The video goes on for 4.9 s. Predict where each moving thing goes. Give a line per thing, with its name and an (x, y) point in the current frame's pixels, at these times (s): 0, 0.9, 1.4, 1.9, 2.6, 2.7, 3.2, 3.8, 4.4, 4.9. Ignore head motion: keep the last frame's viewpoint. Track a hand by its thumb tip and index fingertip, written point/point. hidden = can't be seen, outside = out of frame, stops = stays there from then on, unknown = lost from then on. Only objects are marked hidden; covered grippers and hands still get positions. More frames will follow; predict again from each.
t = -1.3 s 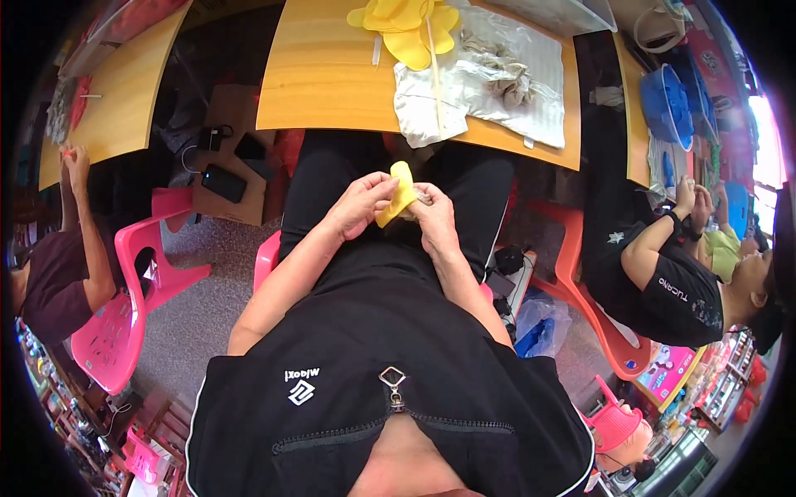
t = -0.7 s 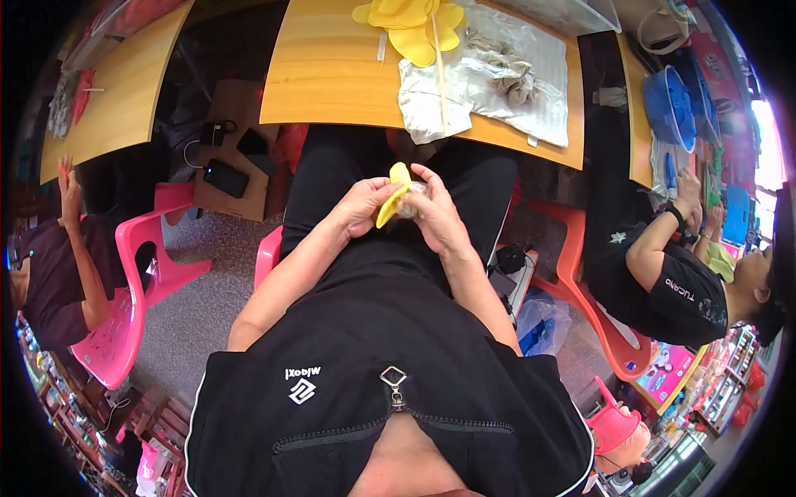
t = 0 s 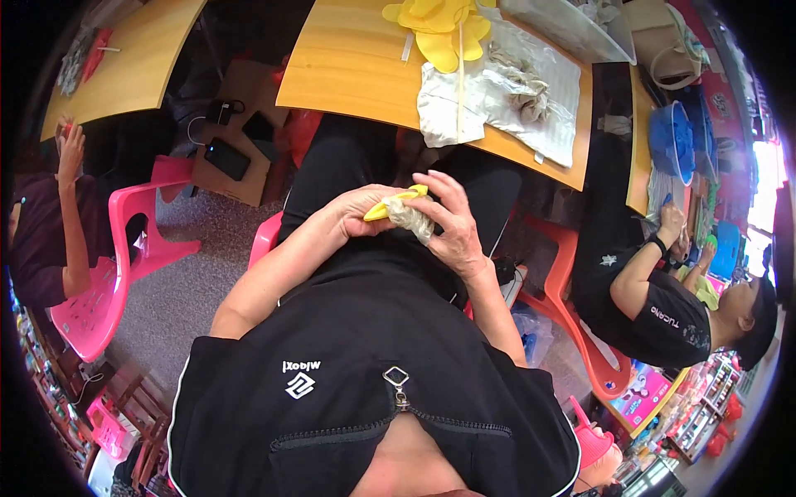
yellow fabric piece: (393, 203) (400, 175) (406, 177) (413, 190) (406, 176) (407, 174) (411, 168) (411, 172) (415, 178) (417, 178)
gray-beige patterned fabric piece: (412, 217) (438, 174) (438, 176) (439, 179) (434, 179) (436, 178) (443, 178) (436, 175) (446, 178) (435, 176)
left hand: (408, 183)/(416, 195) (400, 159)/(410, 158) (405, 176)/(407, 160) (407, 184)/(413, 172) (394, 168)/(400, 160) (400, 164)/(403, 158) (411, 168)/(417, 160) (401, 172)/(410, 165) (414, 160)/(418, 162) (418, 154)/(421, 158)
right hand: (419, 219)/(412, 197) (440, 184)/(438, 170) (438, 183)/(438, 171) (438, 190)/(439, 176) (432, 191)/(433, 176) (436, 188)/(437, 173) (437, 180)/(443, 173) (433, 177)/(433, 164) stops

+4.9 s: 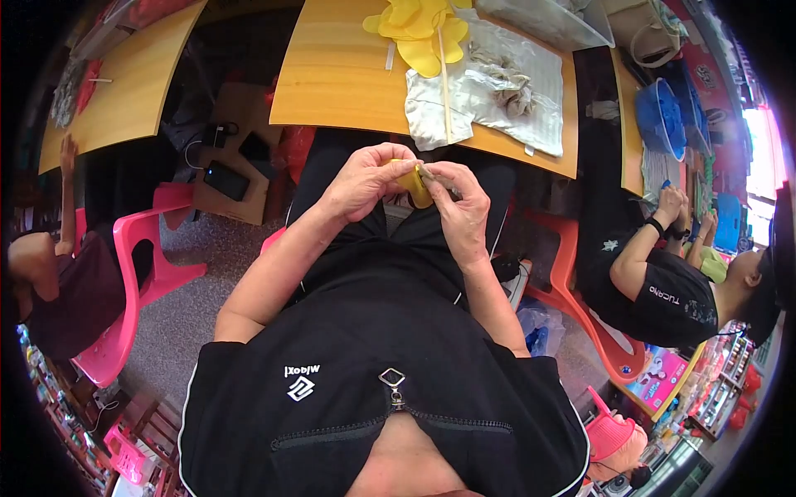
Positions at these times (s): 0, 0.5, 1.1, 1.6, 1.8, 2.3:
yellow fabric piece: (412, 181) (401, 191) (396, 174) (403, 162) (404, 167) (383, 173)
gray-beige patterned fabric piece: (428, 178) (422, 189) (416, 182) (421, 184) (431, 178) (404, 194)
left hand: (410, 158)/(413, 161) (410, 159)/(411, 160) (394, 152)/(401, 152) (411, 159)/(416, 149) (410, 170)/(414, 159) (392, 176)/(397, 168)
right hand: (429, 178)/(429, 169) (424, 184)/(423, 174) (421, 180)/(421, 169) (420, 169)/(420, 161) (423, 172)/(428, 164) (415, 172)/(409, 163)

